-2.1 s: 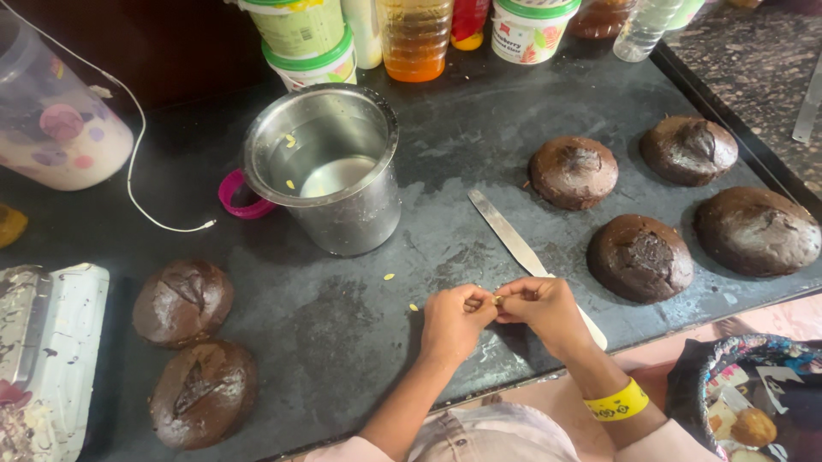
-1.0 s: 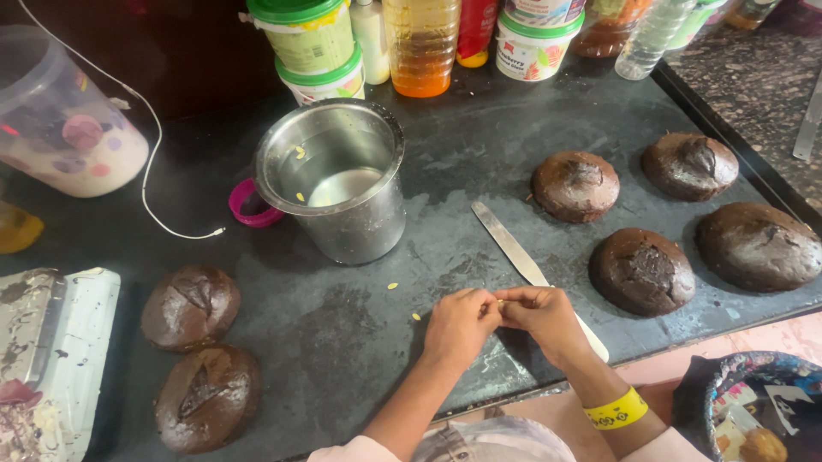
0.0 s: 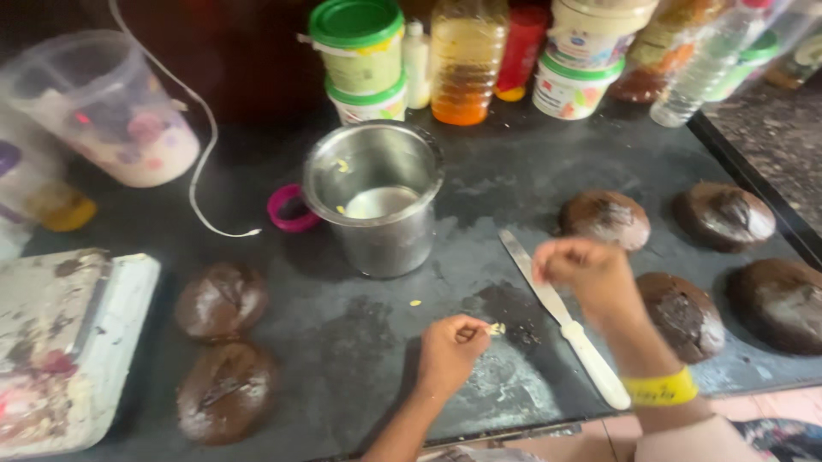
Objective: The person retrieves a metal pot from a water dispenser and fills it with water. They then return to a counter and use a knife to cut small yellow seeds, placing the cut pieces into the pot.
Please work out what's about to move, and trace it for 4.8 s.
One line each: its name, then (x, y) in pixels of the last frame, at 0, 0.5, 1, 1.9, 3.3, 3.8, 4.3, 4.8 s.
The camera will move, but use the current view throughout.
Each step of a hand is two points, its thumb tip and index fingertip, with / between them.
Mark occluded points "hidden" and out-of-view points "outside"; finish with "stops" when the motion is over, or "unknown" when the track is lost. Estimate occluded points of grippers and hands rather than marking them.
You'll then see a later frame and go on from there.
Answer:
small yellow cardamom pod: (496, 329) (450, 323) (475, 339) (479, 323) (517, 322) (507, 324) (509, 310) hidden
left hand: (486, 331)/(487, 330) (445, 328)/(448, 325) (467, 343)/(469, 341) (468, 327)/(477, 324) (511, 331)/(510, 317) (503, 327)/(501, 321) (494, 318)/(494, 313) (436, 313)/(437, 307)
right hand: (542, 263)/(536, 265) (488, 172)/(481, 169) (534, 318)/(525, 316) (493, 326)/(482, 313) (524, 330)/(523, 319) (519, 328)/(515, 317) (517, 304)/(513, 294) (457, 147)/(452, 132)

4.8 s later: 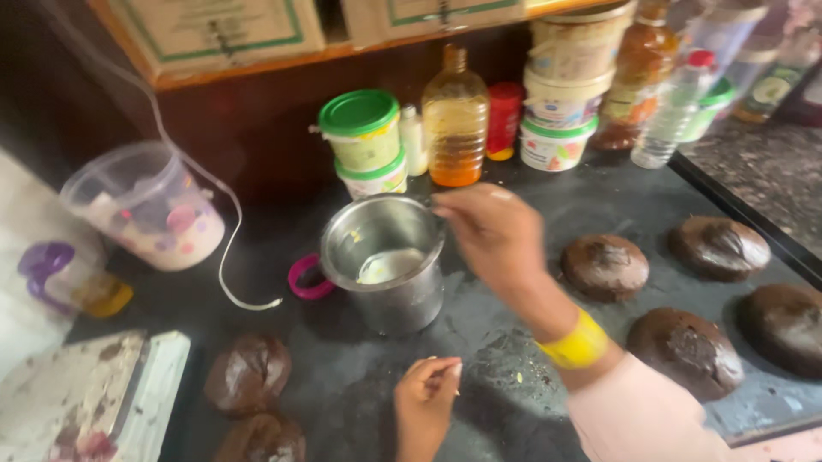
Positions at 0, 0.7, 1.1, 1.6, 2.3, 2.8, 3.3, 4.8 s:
palette knife with white handle: (546, 337) (546, 337) (546, 337) (563, 348) (620, 297) (626, 332) (604, 330) (605, 330)
small yellow cardamom pod: (456, 393) (456, 393) (455, 394) (472, 370) (530, 404) hidden hidden hidden
left hand: (456, 368)/(456, 362) (432, 379)/(436, 372) (451, 395)/(448, 384) (471, 378)/(470, 369) (526, 408)/(516, 402) (521, 412)/(522, 401) (517, 401)/(519, 396) (521, 393)/(523, 386)
right hand: (455, 215)/(450, 204) (543, 339)/(541, 328) (557, 376)/(551, 371) (582, 389)/(578, 375) (600, 371)/(608, 357) (552, 363)/(565, 377) (539, 354)/(551, 372) (544, 347)/(553, 366)

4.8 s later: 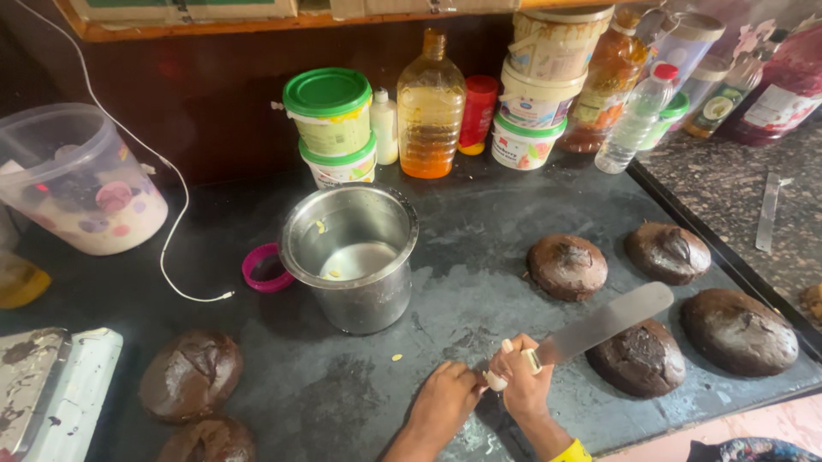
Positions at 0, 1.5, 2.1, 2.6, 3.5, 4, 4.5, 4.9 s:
palette knife with white handle: (581, 336) (641, 327) (584, 321) (579, 329) (529, 342) (527, 353) stops
small yellow cardamom pod: hidden (487, 385) (486, 384) (485, 383) (490, 382) (493, 382) (498, 371) (498, 373)
left hand: (482, 387)/(483, 381) (483, 388)/(483, 381) (483, 386)/(482, 380) (481, 390)/(480, 384) (487, 386)/(484, 381) (487, 388)/(484, 383) (495, 376)/(496, 374) (493, 380)/(492, 373)
right hand: (506, 343)/(513, 362) (523, 333)/(524, 345) (510, 335)/(516, 352) (513, 339)/(514, 352) (544, 378)/(558, 358) (516, 388)/(510, 371) (505, 377)/(499, 369) (507, 385)/(505, 371)

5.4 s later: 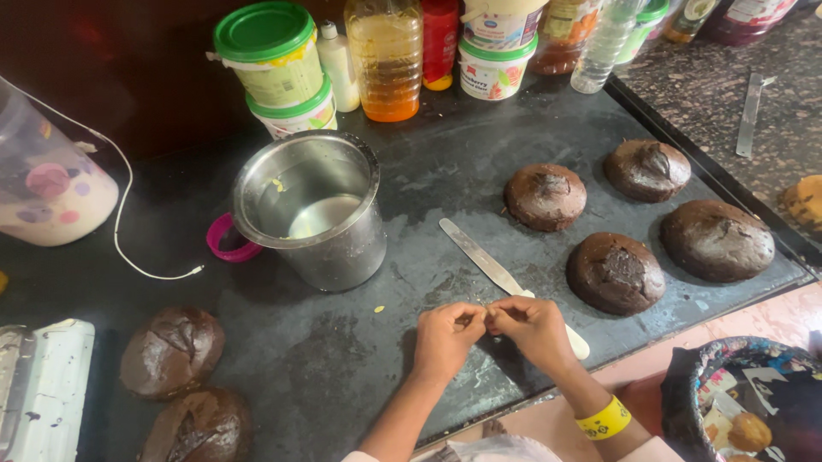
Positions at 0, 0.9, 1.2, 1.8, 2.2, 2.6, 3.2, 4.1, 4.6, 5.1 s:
left hand: (481, 317)/(481, 313) (481, 315)/(485, 311) (481, 318)/(485, 310) (480, 321)/(478, 298) (481, 320)/(479, 302) (479, 316)/(479, 304) (480, 313)/(472, 303) (479, 309)/(465, 305) stops
right hand: (493, 313)/(489, 310) (490, 318)/(491, 310) (491, 319)/(492, 311) (489, 321)/(487, 308) (491, 320)/(489, 306) (492, 321)/(491, 310) (489, 312)/(489, 303) (486, 308)/(487, 299) (485, 310)/(484, 298) (488, 311)/(485, 289)

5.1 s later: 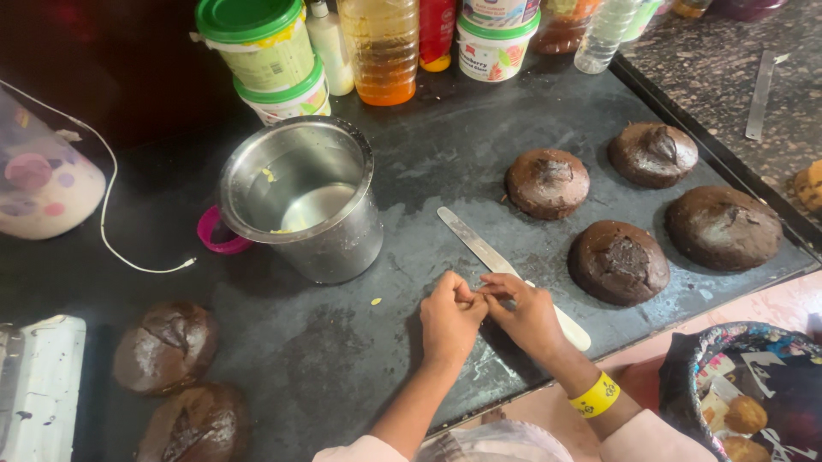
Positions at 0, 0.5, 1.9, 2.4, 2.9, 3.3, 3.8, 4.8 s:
small yellow cardamom pod: (480, 295) (480, 295) (463, 290) (441, 298) (432, 304) (433, 306) (411, 304) (420, 283)
left hand: (480, 296)/(465, 298) (480, 298)/(464, 298) (458, 291)/(444, 296) (433, 303)/(419, 308) (423, 312)/(410, 315) (422, 312)/(408, 317) (404, 307)/(386, 309) (404, 296)/(381, 302)
right hand: (488, 298)/(485, 275) (486, 297)/(483, 278) (491, 296)/(485, 271) (506, 285)/(494, 274) (491, 295)/(490, 291) (496, 290)/(490, 287) (471, 300)/(472, 295) (417, 292)/(415, 296)

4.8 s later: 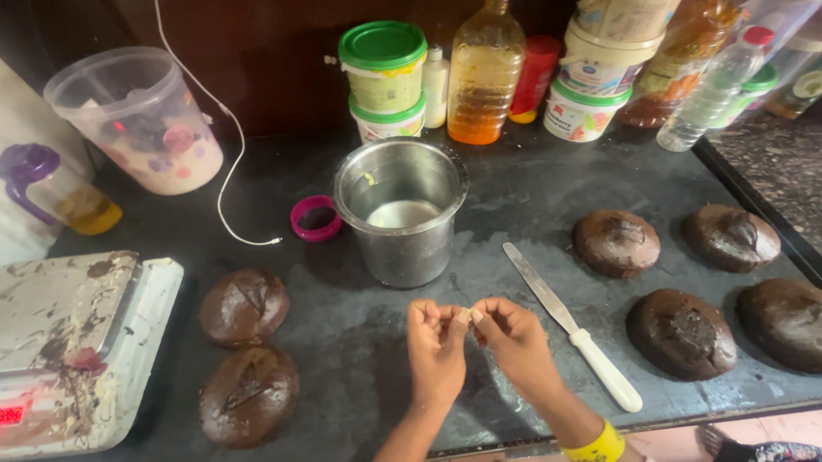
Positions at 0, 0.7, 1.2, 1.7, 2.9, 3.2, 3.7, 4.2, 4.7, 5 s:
palette knife with white handle: (568, 323) (568, 323) (568, 323) (568, 323) (570, 331) (610, 296) (685, 346) (636, 316) (614, 309) (676, 309)
small yellow cardamom pod: (470, 313) (450, 241) (398, 173) (366, 180) (396, 191) stops
small yellow cardamom pod: (433, 312) (433, 312) (433, 312) (433, 312) hidden hidden (512, 369) stops
left hand: (464, 315)/(442, 316) (442, 242)/(417, 243) (393, 167)/(380, 163) (364, 186)/(366, 156) (517, 365)/(513, 361) (503, 362)/(515, 360) (508, 366)/(509, 362) stops
right hand: (476, 316)/(472, 319) (461, 244)/(456, 248) (451, 166)/(440, 155) (469, 248)/(458, 236) (577, 366)/(587, 338) (582, 356)/(596, 339) (573, 339)/(588, 357) (532, 320)/(548, 343) (532, 324)/(540, 338) (548, 320)/(559, 339)

